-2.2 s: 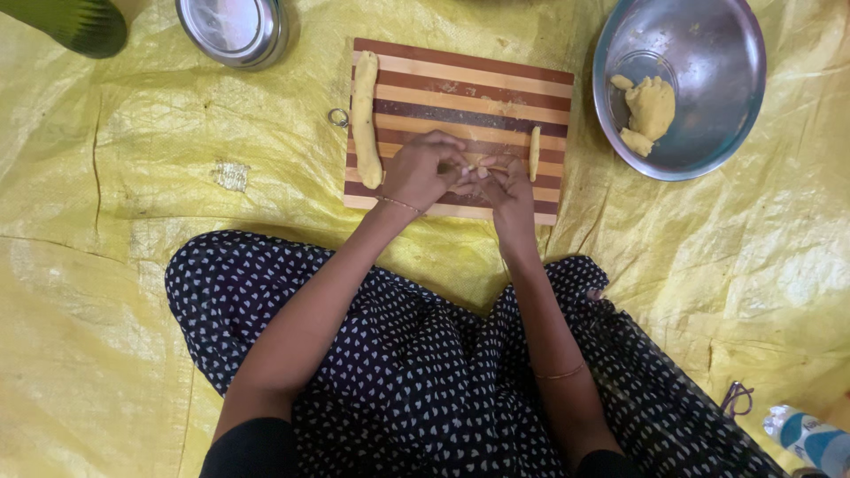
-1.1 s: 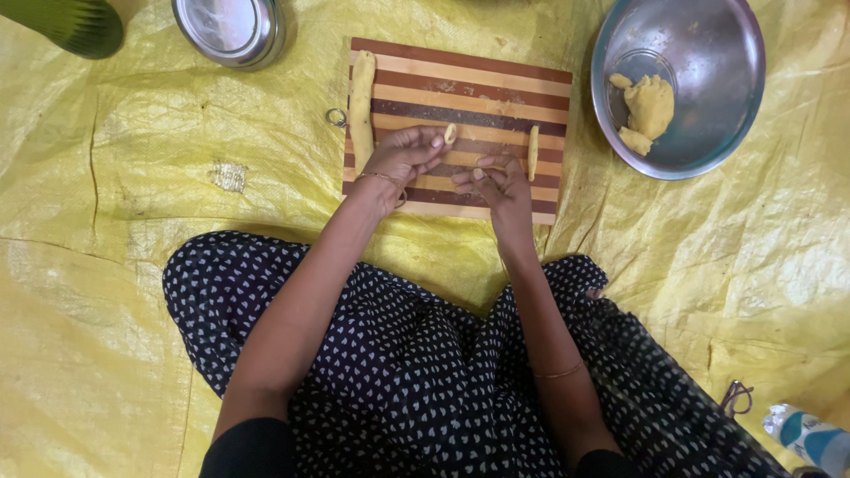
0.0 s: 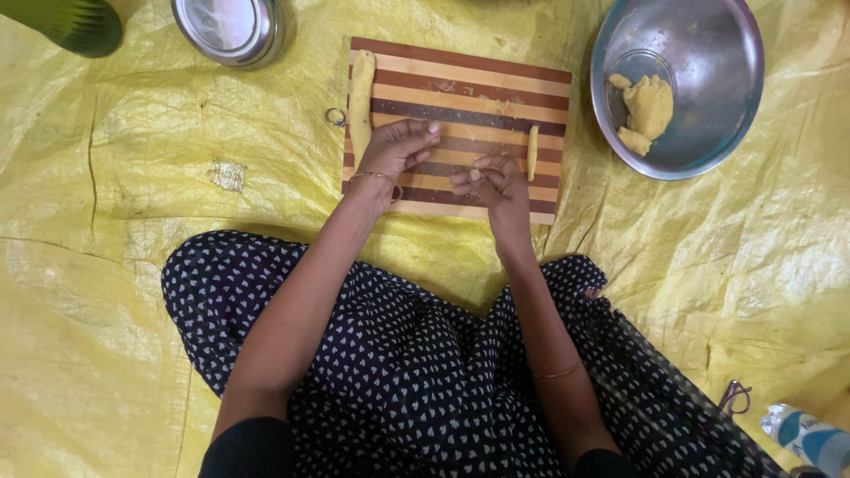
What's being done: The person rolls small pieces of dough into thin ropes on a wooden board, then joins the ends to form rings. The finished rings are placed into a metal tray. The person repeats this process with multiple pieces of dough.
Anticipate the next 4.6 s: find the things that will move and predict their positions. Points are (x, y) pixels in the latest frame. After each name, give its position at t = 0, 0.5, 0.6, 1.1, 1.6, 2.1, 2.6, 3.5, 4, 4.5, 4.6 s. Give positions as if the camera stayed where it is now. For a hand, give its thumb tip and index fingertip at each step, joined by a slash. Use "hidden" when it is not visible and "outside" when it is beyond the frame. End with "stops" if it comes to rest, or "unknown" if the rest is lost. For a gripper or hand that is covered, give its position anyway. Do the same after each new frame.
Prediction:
small yellow dough ring: (450, 153) (460, 176) (457, 179) hidden hidden hidden hidden hidden hidden hidden hidden
thin yellow dough rope: (533, 153) (533, 153) (533, 153) (533, 153) (531, 154) (530, 155) (478, 164) (460, 181) (450, 192) (496, 125) (498, 121)
left hand: (438, 127)/(437, 134) (451, 186)/(450, 182) (448, 188)/(446, 183) (426, 132)/(417, 129) (399, 105)/(395, 102) (398, 106)/(393, 102) (395, 102)/(393, 101) (363, 66)/(363, 67) (361, 62)/(363, 67) stops
right hand: (475, 172)/(477, 162) (452, 192)/(453, 165) (451, 192)/(445, 168) (430, 254)/(420, 243) (482, 85)/(466, 64) (528, 173)/(532, 165) (498, 176)/(495, 157) (494, 49)/(547, 11) (409, 216)/(446, 181) (457, 40)/(507, 14) (460, 33)/(512, 10)

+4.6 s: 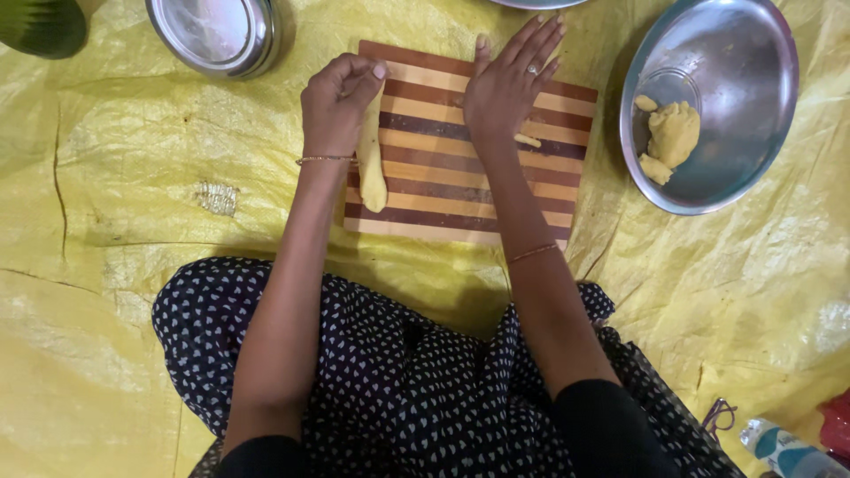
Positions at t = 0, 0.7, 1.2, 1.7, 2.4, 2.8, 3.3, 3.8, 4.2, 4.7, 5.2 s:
thin yellow dough rope: (519, 138) (470, 202) (500, 122) (465, 198) (494, 132) (470, 186) (480, 185) (490, 168) (469, 192) (494, 129) (472, 190)
left hand: (384, 68)/(384, 74) (349, 116)/(346, 119) (366, 97)/(352, 99) (366, 99)/(353, 99) (361, 82)/(359, 78) (354, 82)/(357, 80) (354, 80)/(355, 78) (358, 71)/(356, 72) (353, 78)/(353, 78) (360, 73)/(360, 73) (361, 79)/(359, 79)
right hand: (484, 38)/(541, 16) (471, 201)/(510, 167) (541, 37)/(597, 17) (460, 197)/(500, 159) (502, 44)/(555, 20) (442, 153)/(482, 117) (420, 129)/(464, 93) (436, 85)/(481, 49) (473, 187)/(519, 155) (548, 54)/(597, 29) (488, 177)/(530, 145)

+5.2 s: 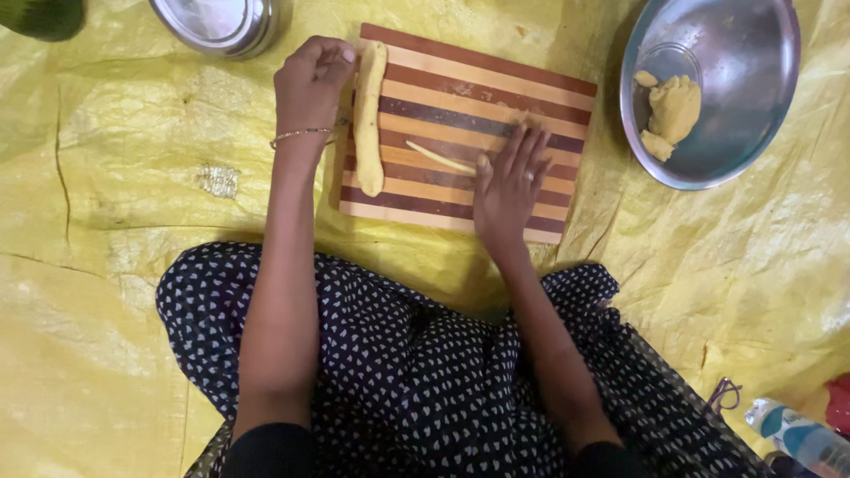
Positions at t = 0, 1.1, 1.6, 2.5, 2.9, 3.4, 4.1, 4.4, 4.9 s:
thin yellow dough rope: (469, 169) (461, 180) (477, 153) (458, 192) (484, 127) (465, 179) (481, 127) (468, 165) (463, 185)
right hand: (485, 156)/(528, 122) (424, 158)/(465, 120) (433, 62)/(480, 25) (473, 179)/(517, 147) (527, 45)/(575, 16) (477, 157)/(517, 119) (476, 29)/outside (436, 109)/(480, 69) (389, 138)/(430, 96)

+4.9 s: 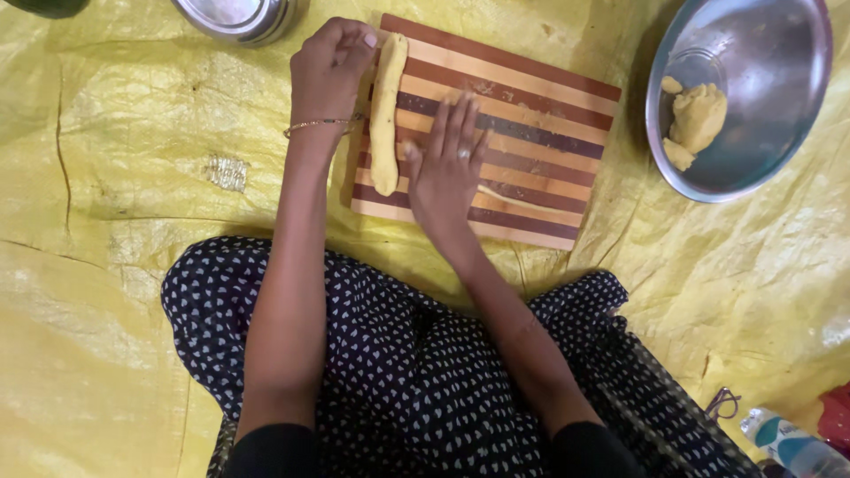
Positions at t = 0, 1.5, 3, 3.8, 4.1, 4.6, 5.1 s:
thin yellow dough rope: (483, 190) (494, 183) (492, 207) (494, 207) (493, 211) (505, 219) (505, 219)
small yellow dough ring: hidden hidden (495, 195) (489, 201) (476, 161) (463, 151) (477, 147)
left hand: (372, 38)/(370, 39) (484, 163)/(488, 160) (482, 195)/(488, 181) (478, 200)/(494, 186) (470, 164)/(474, 161) (468, 153)/(463, 155) (472, 146)/(469, 152)
right hand: (410, 139)/(454, 97) (507, 203)/(509, 193) (507, 222)/(516, 198) (511, 217)/(515, 195) (507, 223)/(497, 200) (586, 215)/(586, 207) (574, 208)/(572, 201)

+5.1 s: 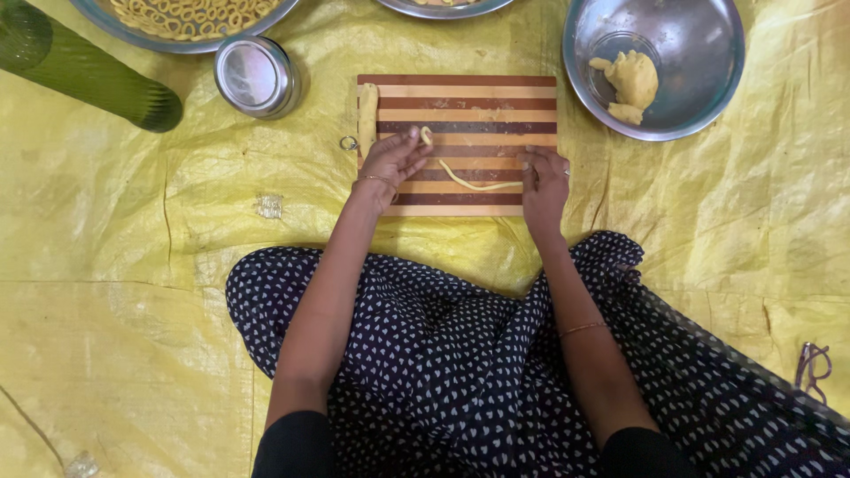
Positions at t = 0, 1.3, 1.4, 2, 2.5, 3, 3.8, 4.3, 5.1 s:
small yellow dough ring: (426, 135) (411, 126) (408, 127) (402, 122) (396, 124) (395, 122) (389, 116) (393, 112) (397, 118)
left hand: (420, 134)/(425, 142) (409, 127)/(413, 132) (411, 126)/(413, 132) (393, 114)/(405, 124) (383, 110)/(405, 121) (394, 116)/(398, 127) (399, 120)/(393, 129) (388, 114)/(394, 117) (388, 112)/(398, 118)

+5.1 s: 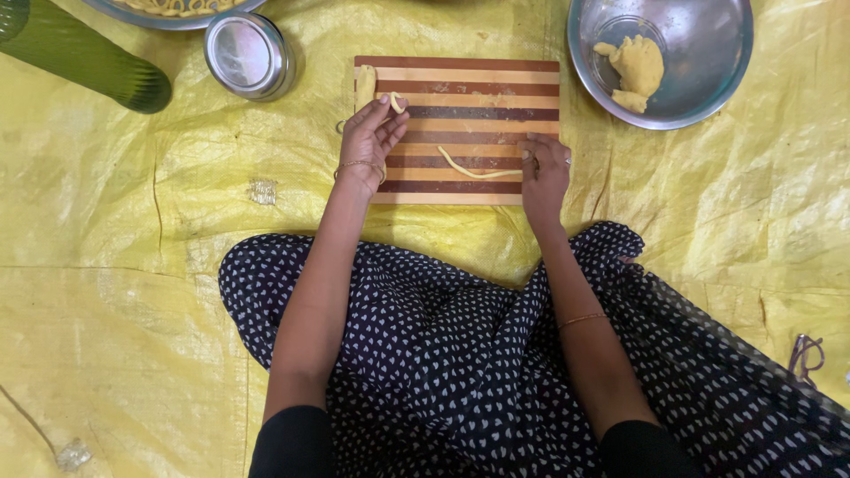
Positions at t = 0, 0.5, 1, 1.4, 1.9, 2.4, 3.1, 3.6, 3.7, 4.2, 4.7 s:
small yellow dough ring: (397, 102) (402, 102) (403, 105) (405, 105) (415, 112) (444, 143) (440, 133) (434, 132) (430, 136) (378, 200) hidden
left hand: (388, 96)/(397, 102) (393, 102)/(399, 101) (401, 105)/(403, 106) (404, 106)/(408, 108) (411, 118)/(415, 114) (434, 150)/(436, 149) (428, 140)/(432, 138) (424, 130)/(426, 122) (422, 133)/(424, 124) (361, 70)/(365, 68) (338, 71)/(341, 67)
right hand: (527, 154)/(523, 147) (528, 153)/(523, 148) (527, 153)/(523, 146) (527, 151)/(523, 145) (519, 145)/(515, 135) (445, 156)/(441, 131) (441, 148)/(433, 126) (437, 143)/(427, 116) (434, 144)/(422, 122) (369, 190)/(363, 194) (347, 132)/(338, 121)

